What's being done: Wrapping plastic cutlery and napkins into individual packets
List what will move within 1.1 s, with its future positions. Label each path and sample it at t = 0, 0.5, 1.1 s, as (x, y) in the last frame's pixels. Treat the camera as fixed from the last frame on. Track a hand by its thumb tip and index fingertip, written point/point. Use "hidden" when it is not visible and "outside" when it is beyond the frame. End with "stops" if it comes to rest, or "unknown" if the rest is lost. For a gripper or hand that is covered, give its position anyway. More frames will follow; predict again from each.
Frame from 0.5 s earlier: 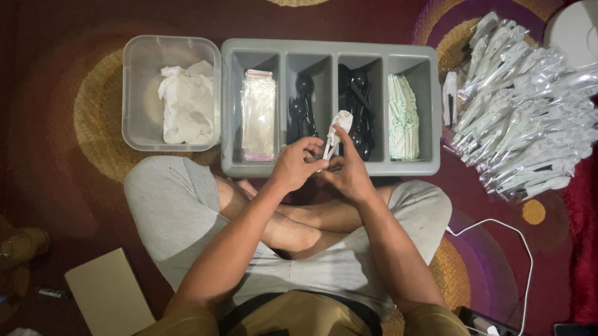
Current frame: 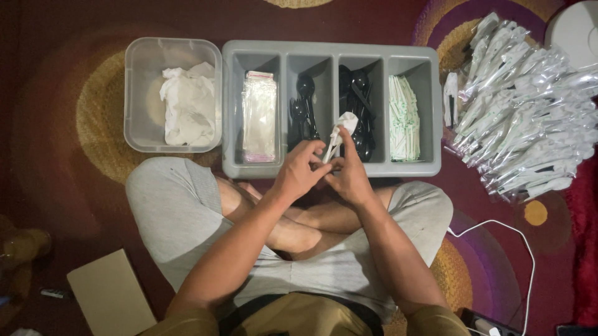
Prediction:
right hand: (325, 176)/(342, 127) (331, 159)/(358, 122) (328, 156)/(356, 121)

